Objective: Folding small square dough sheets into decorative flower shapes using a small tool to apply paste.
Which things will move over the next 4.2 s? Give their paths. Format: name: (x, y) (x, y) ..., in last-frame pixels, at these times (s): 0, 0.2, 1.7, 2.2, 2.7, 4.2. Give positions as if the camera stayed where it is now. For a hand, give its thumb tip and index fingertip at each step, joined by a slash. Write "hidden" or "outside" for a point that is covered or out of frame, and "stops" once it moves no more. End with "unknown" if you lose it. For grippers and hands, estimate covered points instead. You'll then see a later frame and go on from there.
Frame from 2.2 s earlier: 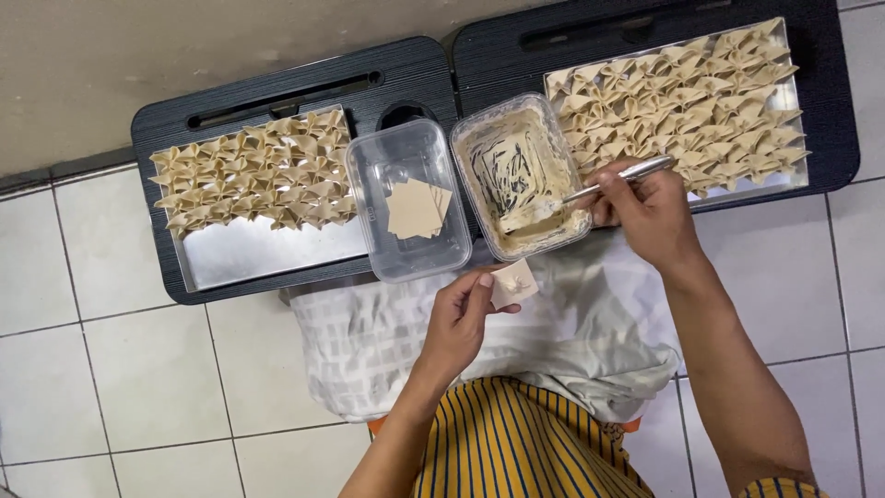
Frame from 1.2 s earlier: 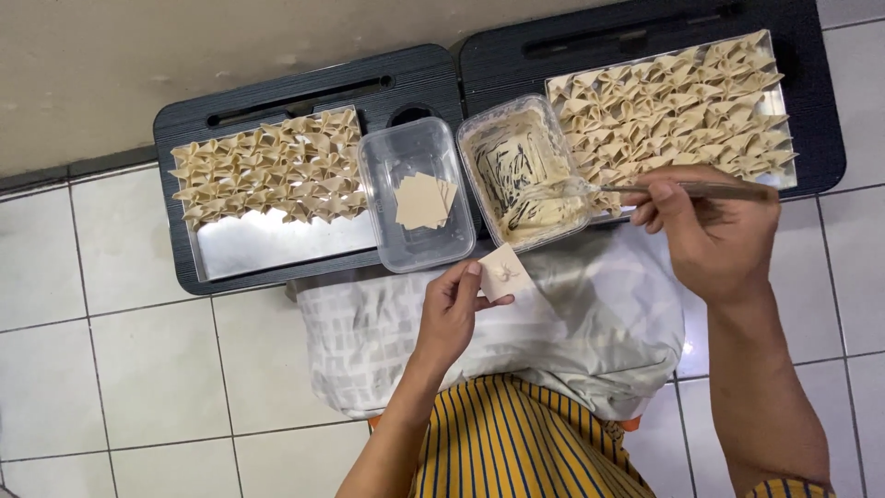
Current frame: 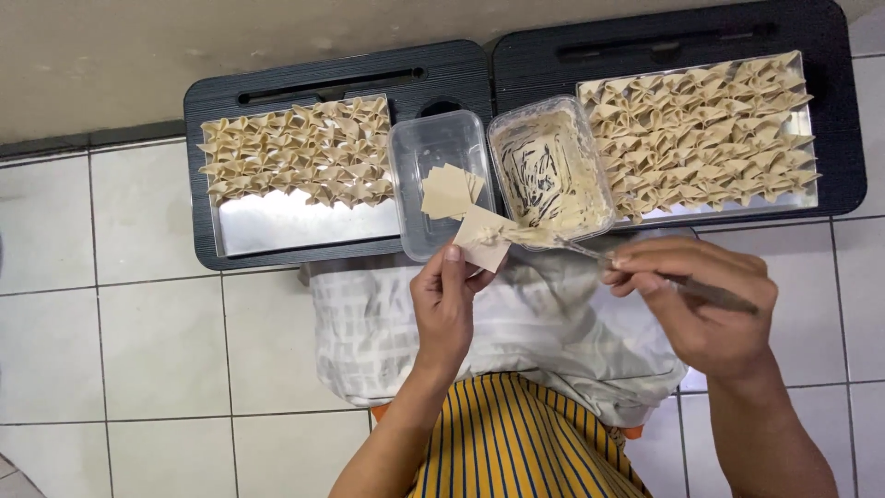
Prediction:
metal fork: (622, 263) (608, 282) (612, 257) (627, 241) (618, 196) (595, 195)
square dough sheet: (485, 238) (477, 238) (479, 233) (481, 234) (478, 247) (502, 267)
left hand: (453, 251)/(484, 244) (443, 253)/(473, 236) (450, 240)/(478, 236) (452, 239)/(480, 227) (444, 246)/(469, 225) (476, 264)/(506, 254)
right hand: (632, 273)/(621, 262) (616, 299)/(606, 291) (630, 264)/(607, 248) (663, 237)/(630, 230) (636, 186)/(631, 191) (518, 274)/(518, 274)

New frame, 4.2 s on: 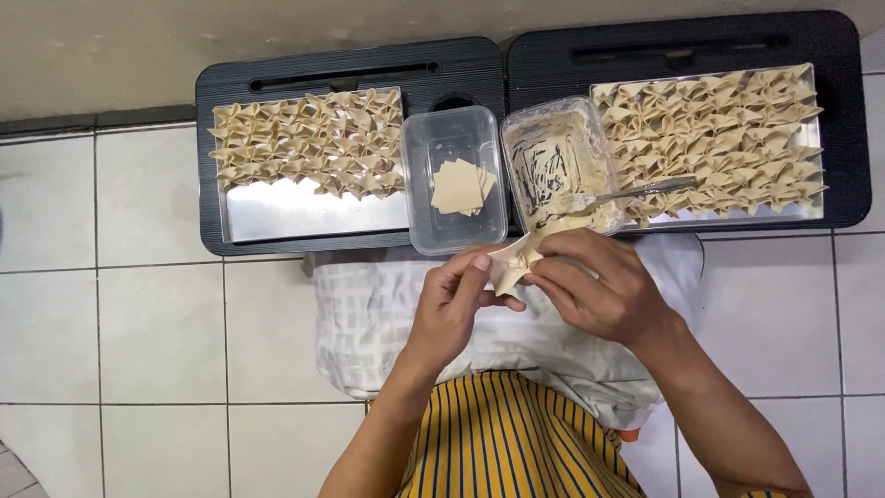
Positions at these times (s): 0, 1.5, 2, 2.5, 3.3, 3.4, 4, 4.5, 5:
square dough sheet: (514, 263) (517, 264) (516, 268) (515, 268) (518, 278) (518, 282) (522, 283) (519, 271) (514, 266)
left hand: (488, 259)/(518, 250) (525, 281)/(529, 266) (528, 284)/(532, 271) (510, 285)/(522, 263) (509, 279)/(512, 271) (512, 284)/(512, 273) (520, 283)/(518, 281) (512, 273)/(479, 267) (524, 284)/(514, 277)
right hand: (530, 270)/(530, 270) (525, 260)/(538, 259) (522, 262)/(530, 250) (530, 254)/(533, 244) (532, 262)/(541, 250) (532, 267)/(539, 256) (530, 271)/(537, 267) (526, 264)/(534, 262) (522, 262)/(532, 259)

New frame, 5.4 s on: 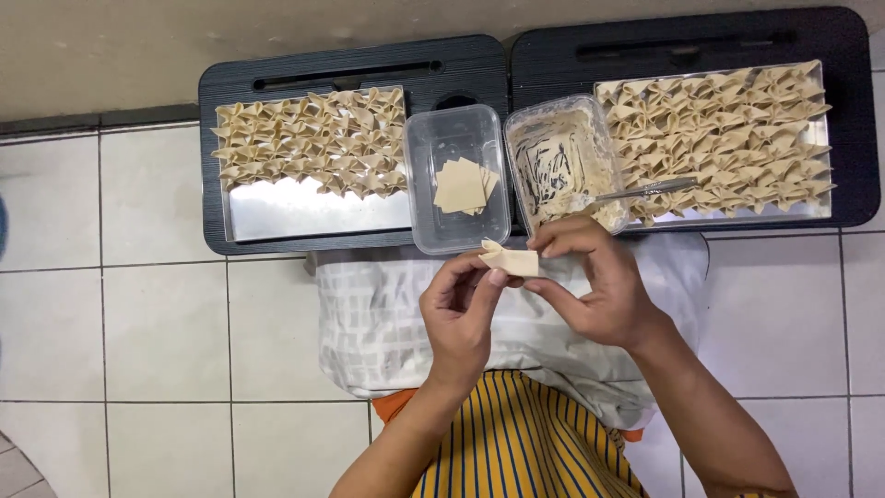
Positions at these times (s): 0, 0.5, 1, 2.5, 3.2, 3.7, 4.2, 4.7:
square dough sheet: (510, 259) (511, 257) (509, 256) (501, 267) (494, 275) stops
left hand: (499, 271)/(496, 265) (500, 269)/(496, 261) (498, 268)/(495, 262) (491, 277)/(489, 271) (487, 278)/(485, 271) (496, 282)/(487, 275) (495, 289)/(492, 272) (500, 289)/(496, 272)
right hand: (526, 276)/(546, 253) (522, 268)/(537, 259) (528, 261)/(525, 255) (512, 274)/(521, 252) (501, 271)/(509, 268) (502, 272)/(514, 265) (507, 279)/(511, 282) (507, 271)/(515, 277)

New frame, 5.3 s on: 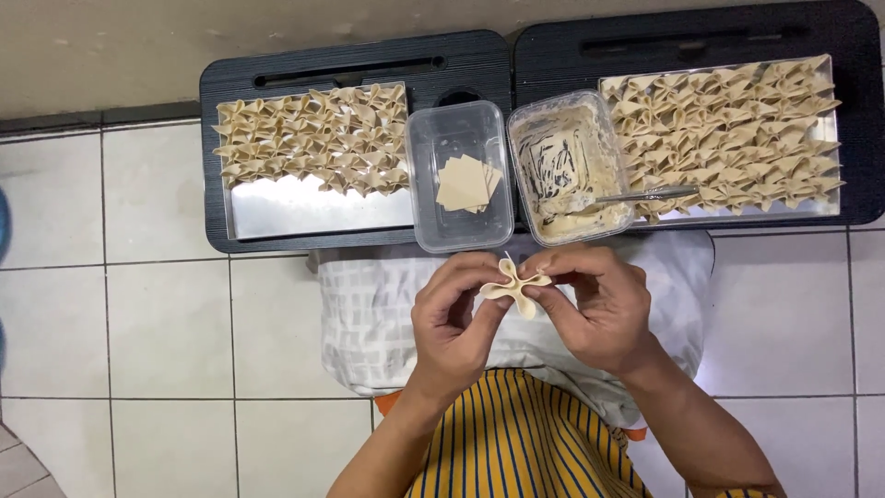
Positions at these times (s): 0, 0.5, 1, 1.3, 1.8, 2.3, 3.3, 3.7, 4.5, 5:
right hand: (522, 280)/(540, 266) (523, 285)/(541, 269) (522, 289)/(547, 261) (521, 287)/(543, 258) (523, 289)/(543, 256) (522, 293)/(549, 250) (522, 288)/(544, 255) (518, 289)/(539, 258) (514, 290)/(533, 262) (519, 301)/(536, 263)

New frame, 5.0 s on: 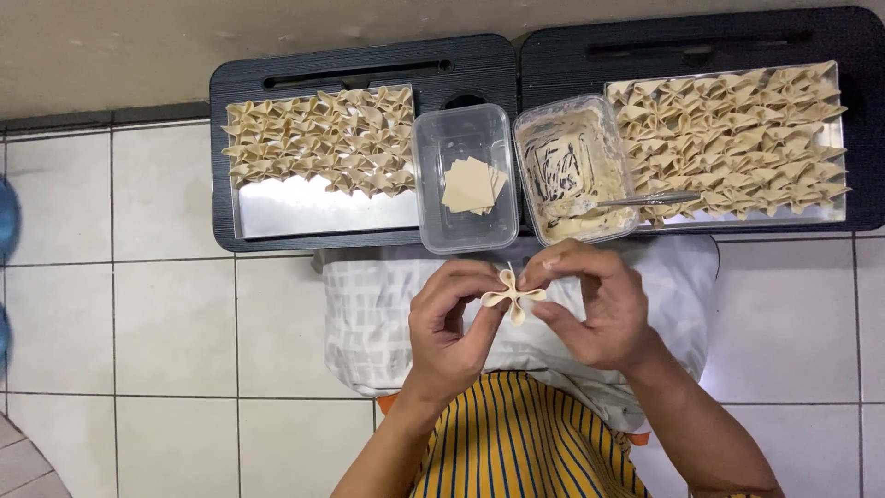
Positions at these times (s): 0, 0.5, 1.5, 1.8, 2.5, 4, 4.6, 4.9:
square dough sheet: (513, 293) (472, 275) (308, 172) (308, 174) (316, 186) stops
square dough sheet: hidden hidden (458, 176) (458, 176) (458, 176) (458, 176) (458, 176) (475, 187)
left hand: (503, 291)/(504, 286) (456, 272)/(458, 253) (281, 222)/(282, 213) (289, 202)/(284, 193) (311, 192)/(305, 180) (289, 215)/(280, 202) (454, 232)/(448, 205) (457, 217)/(459, 206)
right hand: (524, 301)/(541, 263) (478, 263)/(469, 258) (303, 166)/(308, 167) (305, 170)/(312, 173) (353, 174)/(349, 161) (363, 189)/(358, 162) (475, 222)/(466, 187) (485, 216)/(478, 189)

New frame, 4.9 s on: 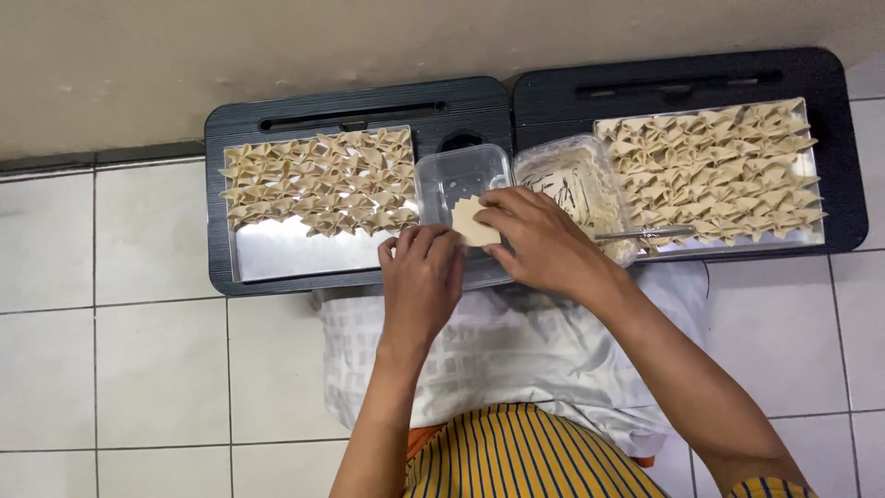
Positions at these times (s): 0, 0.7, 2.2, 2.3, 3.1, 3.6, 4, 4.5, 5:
metal fork: (618, 235) hidden (587, 165) (586, 173) (574, 179) (595, 165) (591, 179) (583, 147) (583, 171)
square dough sheet: (476, 223) (505, 259) (551, 273) (552, 275) (559, 295) (570, 301) (575, 296) stops
left hand: (459, 252)/(461, 240) (502, 259)/(509, 259) (542, 281)/(540, 279) (544, 282)/(543, 279) (554, 297)/(557, 293) (559, 304)/(563, 298) (559, 300)/(562, 295) stops
right hand: (487, 248)/(478, 222) (559, 233)/(561, 193) (591, 157)/(581, 169) (587, 163)/(579, 175) (572, 172)/(566, 176) (604, 154)/(597, 163) (583, 174)/(577, 184) (579, 145)/(575, 151) (572, 169)/(571, 182)

